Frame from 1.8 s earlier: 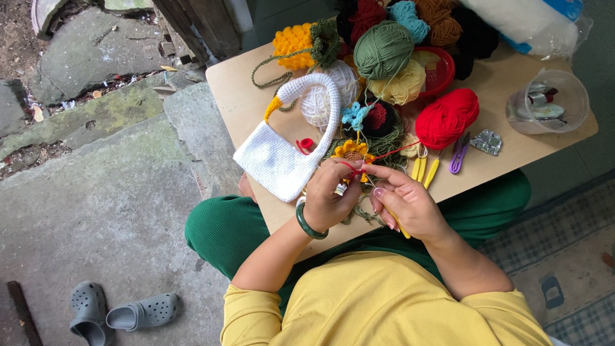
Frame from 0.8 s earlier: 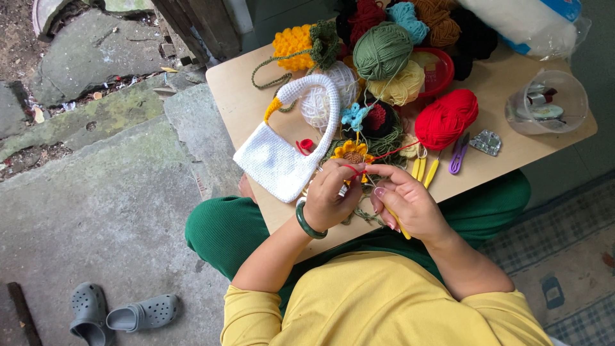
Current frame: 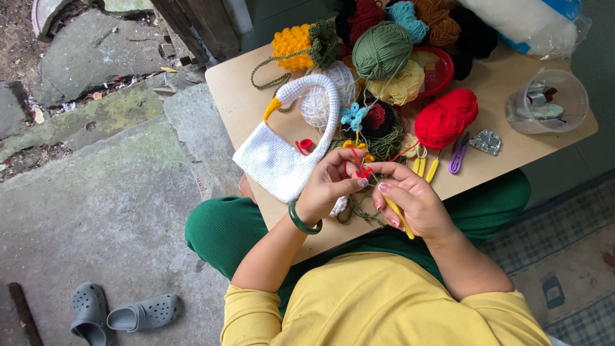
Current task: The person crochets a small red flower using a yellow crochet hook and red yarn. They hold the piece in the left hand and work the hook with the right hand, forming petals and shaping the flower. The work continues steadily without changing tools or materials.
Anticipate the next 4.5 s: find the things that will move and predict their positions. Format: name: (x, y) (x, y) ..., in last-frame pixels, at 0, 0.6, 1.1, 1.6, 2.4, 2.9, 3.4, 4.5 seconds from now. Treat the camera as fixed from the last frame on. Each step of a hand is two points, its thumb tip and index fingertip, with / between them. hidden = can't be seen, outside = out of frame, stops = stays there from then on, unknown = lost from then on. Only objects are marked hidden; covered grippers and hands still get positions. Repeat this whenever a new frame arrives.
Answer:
left hand: (369, 183)/(364, 151) (368, 176)/(363, 151) (363, 177)/(359, 146) (364, 171)/(358, 142) (353, 166)/(350, 142) (355, 171)/(352, 149) (356, 173)/(353, 151) (368, 180)/(362, 142)

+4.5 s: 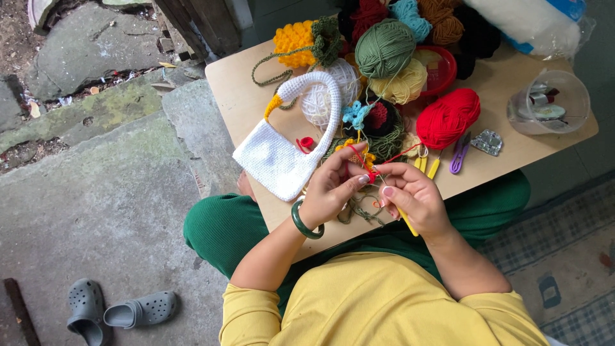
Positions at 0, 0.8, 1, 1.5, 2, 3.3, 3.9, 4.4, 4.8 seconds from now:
yellow crochet hook: (401, 211) (399, 195) (400, 196) (387, 204) (392, 194) (397, 208) (392, 200) (395, 194) (397, 198)
left hand: (369, 179)/(364, 141) (360, 180)/(360, 136) (360, 177)/(366, 140) (358, 173)/(349, 142) (357, 179)/(342, 129) (365, 179)/(358, 136) (367, 173)/(348, 131) (362, 176)/(352, 135) (361, 174)/(357, 139)
right hand: (385, 189)/(377, 168) (381, 196)/(373, 178) (383, 194)/(370, 181) (370, 182)/(367, 169) (375, 188)/(368, 173) (384, 185)/(371, 161) (382, 185)/(374, 161) (385, 189)/(377, 176) (389, 195)/(379, 185)

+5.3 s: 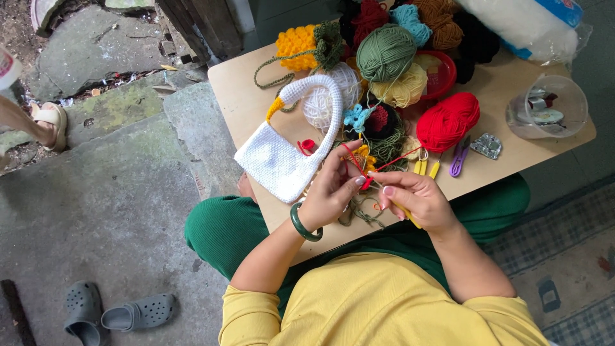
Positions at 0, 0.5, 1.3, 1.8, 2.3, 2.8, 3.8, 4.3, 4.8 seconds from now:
yellow crochet hook: (400, 206) (401, 207) (410, 205) (403, 206) (399, 206) (385, 207) (381, 200) (381, 204) (382, 208)
small red crochet flower: (365, 184) (368, 185) (379, 187) (372, 178) (371, 179) (362, 175) stops
left hand: (363, 182)/(359, 141) (364, 183)/(352, 133) (350, 192)/(344, 200) (367, 188)/(373, 162) (366, 180)/(375, 163) (359, 171)/(355, 134) (360, 176)/(349, 137) stops
right hand: (386, 191)/(373, 175) (386, 189)/(374, 171) (398, 191)/(385, 177) (388, 185)/(376, 171) (386, 184)/(371, 174) stops

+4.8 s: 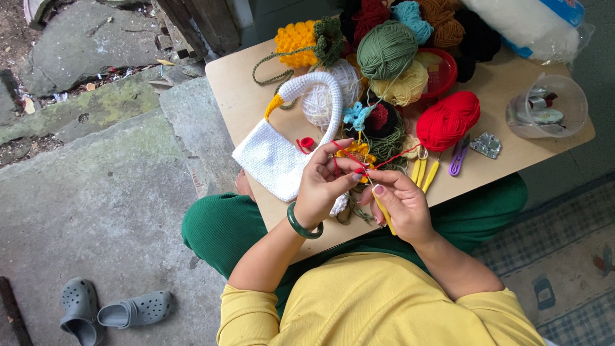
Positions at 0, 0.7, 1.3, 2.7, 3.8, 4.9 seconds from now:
left hand: (362, 178)/(350, 138) (362, 178)/(346, 140) (360, 176)/(347, 139) (357, 181)/(345, 149) stops

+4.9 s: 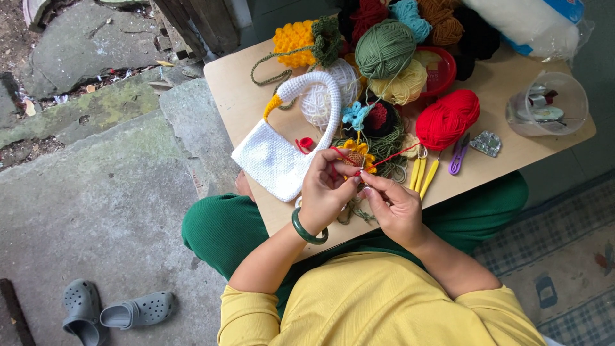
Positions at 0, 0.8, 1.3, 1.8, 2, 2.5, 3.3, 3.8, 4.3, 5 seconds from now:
yellow crochet hook: (379, 202) (382, 201) (382, 200) (392, 214) (394, 217) (396, 217) (379, 200) (378, 209) (376, 196) (383, 198)
small red crochet flower: (358, 175) (363, 176) (365, 175) (364, 182) (361, 189) (360, 190) (362, 172) (363, 172) (358, 170) (357, 173)
left hand: (359, 179)/(346, 152) (359, 181)/(344, 137) (359, 182)/(337, 135) (340, 180)/(341, 172) (343, 197)/(344, 170) (357, 207)/(348, 171) (360, 173)/(360, 152) (366, 177)/(352, 139) (355, 176)/(342, 139) (352, 176)/(347, 140)
right hand: (367, 189)/(363, 172) (372, 195)/(378, 160) (372, 192)/(366, 167) (376, 194)/(363, 173) (375, 199)/(359, 180) (377, 200)/(359, 181) (372, 188)/(364, 167) (370, 180)/(365, 164) (367, 187)/(359, 165) (375, 188)/(362, 170)

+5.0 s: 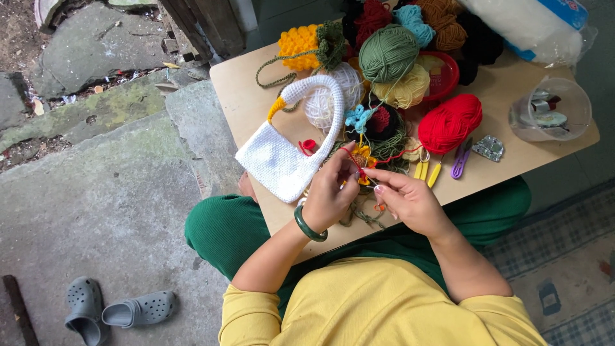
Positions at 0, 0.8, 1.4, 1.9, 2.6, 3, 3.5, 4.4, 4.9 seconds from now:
yellow crochet hook: (387, 200) (445, 222) (443, 200) (397, 176) (406, 178) (408, 178) (406, 179) (412, 186) (410, 184)
small red crochet flower: (361, 175) (424, 167) (414, 151) (369, 158) (371, 159) (369, 157) (371, 158) (381, 152) (378, 153)
left hand: (356, 177)/(352, 142) (422, 168)/(426, 137) (411, 151)/(415, 119) (366, 161)/(364, 130) (370, 161)/(374, 130) (368, 160)/(373, 133) (368, 159)/(374, 133) (389, 163)/(385, 128) (386, 165)/(378, 128)
right hand: (379, 190)/(367, 172) (436, 192)/(431, 165) (428, 171)/(420, 146) (388, 173)/(379, 152) (394, 177)/(387, 151) (395, 174)/(390, 145) (397, 177)/(391, 148) (397, 165)/(384, 148) (396, 164)/(382, 146)

